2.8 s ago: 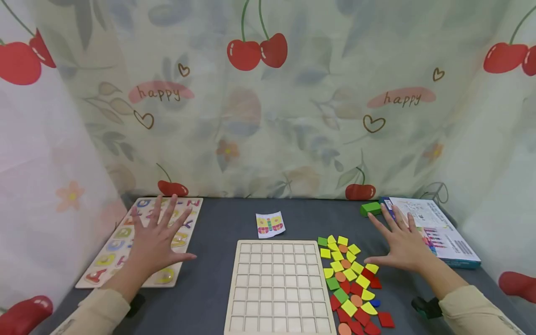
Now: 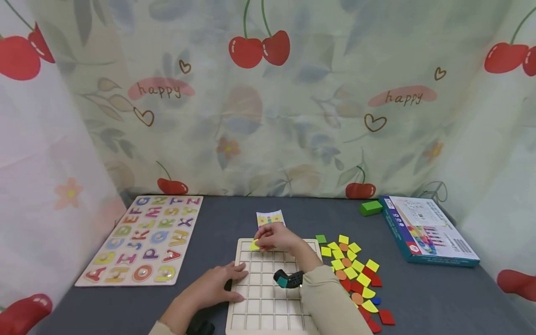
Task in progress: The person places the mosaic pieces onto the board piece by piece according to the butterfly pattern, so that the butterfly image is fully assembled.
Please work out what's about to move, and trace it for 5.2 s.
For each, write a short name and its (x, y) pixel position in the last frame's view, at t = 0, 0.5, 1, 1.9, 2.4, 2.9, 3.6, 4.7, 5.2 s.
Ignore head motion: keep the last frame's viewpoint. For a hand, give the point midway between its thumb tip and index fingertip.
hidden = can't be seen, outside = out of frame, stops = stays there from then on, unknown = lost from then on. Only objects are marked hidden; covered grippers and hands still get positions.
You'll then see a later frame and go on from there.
yellow quarter-circle tile: (255, 246) (245, 256) stops
yellow square tile: (326, 251) (326, 251) (326, 251) (326, 251) (328, 250) (306, 238) (258, 252) stops
right hand: (256, 239) (246, 250) (253, 245) (323, 243) (325, 247) (306, 238) (259, 246) (296, 243) (324, 263)

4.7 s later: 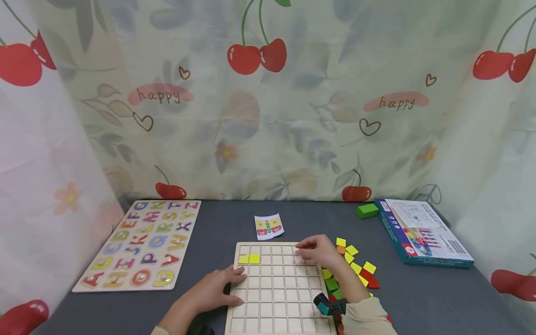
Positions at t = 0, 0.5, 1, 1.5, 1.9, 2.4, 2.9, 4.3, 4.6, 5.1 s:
yellow quarter-circle tile: (327, 274) (326, 273) (328, 273) (312, 262) (279, 253) (264, 259) stops
orange round tile: (344, 264) (344, 264) (344, 264) (344, 264) (344, 264) (344, 264) (344, 264) (344, 264) (344, 265) (334, 257)
right hand: (294, 246) (322, 266) (325, 267) (308, 255) (278, 250) (264, 253) (264, 254) (342, 261) (341, 262) (332, 250)

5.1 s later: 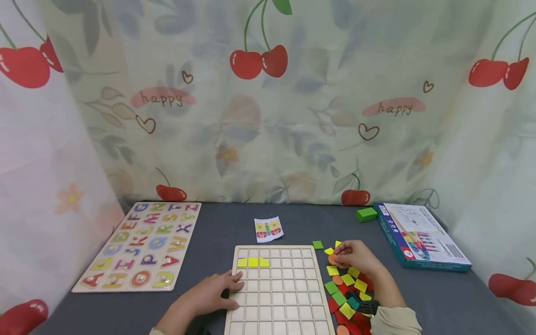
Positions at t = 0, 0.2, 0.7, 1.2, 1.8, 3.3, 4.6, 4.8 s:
orange round tile: (333, 260) (321, 257) (288, 256) (274, 262) stops
yellow quarter-circle tile: (329, 251) (329, 251) (329, 251) (329, 251) (329, 251) (331, 250) (287, 262) (287, 263)
right hand: (331, 253) (319, 252) (288, 250) (275, 256) (286, 248) (326, 248) (287, 254) (287, 255)

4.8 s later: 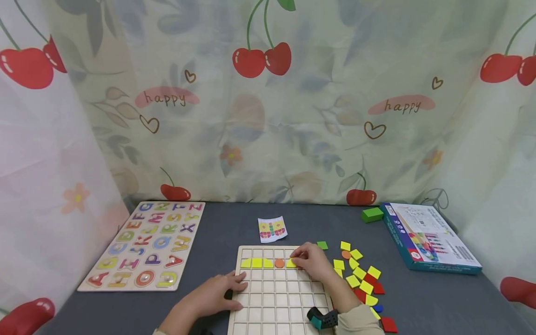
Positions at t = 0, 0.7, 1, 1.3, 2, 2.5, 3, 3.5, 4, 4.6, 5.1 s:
yellow square tile: (338, 264) hidden hidden hidden (338, 264) (336, 261) (304, 261) stops
right hand: (291, 255) (316, 248) (295, 254) (305, 253) (338, 261) (334, 255) (303, 254) (298, 256) (295, 256) (324, 253) (347, 256)

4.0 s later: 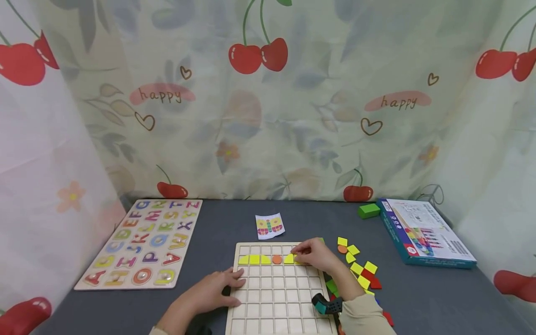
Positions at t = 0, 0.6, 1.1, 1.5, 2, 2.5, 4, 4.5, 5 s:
yellow quarter-circle tile: hidden hidden (349, 258) (349, 256) (348, 255) (327, 253) (310, 259) stops
right hand: (292, 253) (321, 249) (344, 252) (344, 254) (342, 253) (326, 243) (310, 254) (311, 256) (324, 239)

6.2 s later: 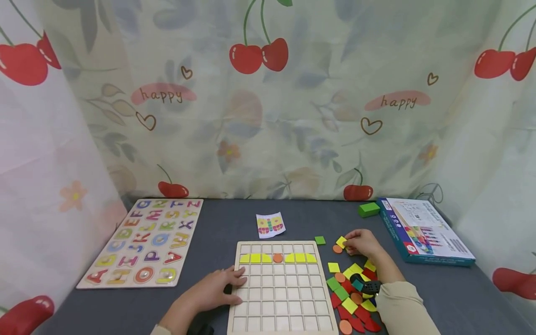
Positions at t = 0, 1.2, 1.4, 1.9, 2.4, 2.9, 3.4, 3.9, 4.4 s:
yellow square tile: (342, 242) (315, 268) (313, 268) (313, 268) (313, 268) (313, 268) (313, 268) hidden hidden
orange round tile: (339, 277) (339, 277) (339, 277) (339, 277) (340, 278) (341, 278) (337, 274) (311, 268) (302, 268)
right hand: (341, 238) (312, 260) (311, 261) (315, 261) (331, 270) (336, 273) (332, 265) (309, 259) (301, 262)

